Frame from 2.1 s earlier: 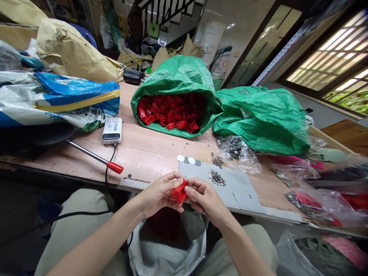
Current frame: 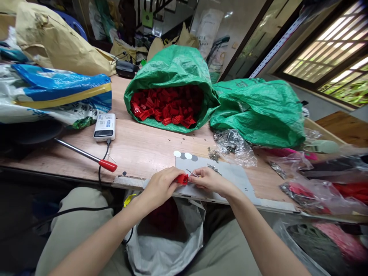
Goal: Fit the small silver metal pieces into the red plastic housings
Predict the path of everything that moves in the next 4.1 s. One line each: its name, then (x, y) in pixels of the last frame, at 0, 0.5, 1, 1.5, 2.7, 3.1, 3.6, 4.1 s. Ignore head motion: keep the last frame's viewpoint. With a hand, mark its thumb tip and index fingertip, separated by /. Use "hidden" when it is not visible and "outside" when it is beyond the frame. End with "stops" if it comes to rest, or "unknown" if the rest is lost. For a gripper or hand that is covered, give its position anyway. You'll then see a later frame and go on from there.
right hand: (185, 178)/(195, 183) (186, 174)/(190, 182) (186, 174)/(191, 183) (187, 175)/(188, 180) (188, 173)/(188, 181) (188, 173)/(189, 181) (196, 176)/(195, 177) (194, 181)/(190, 182)

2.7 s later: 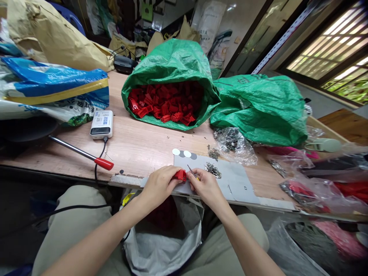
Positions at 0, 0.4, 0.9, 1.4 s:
right hand: (186, 172)/(187, 179) (187, 172)/(188, 179) (195, 174)/(193, 176) (192, 180)/(189, 180)

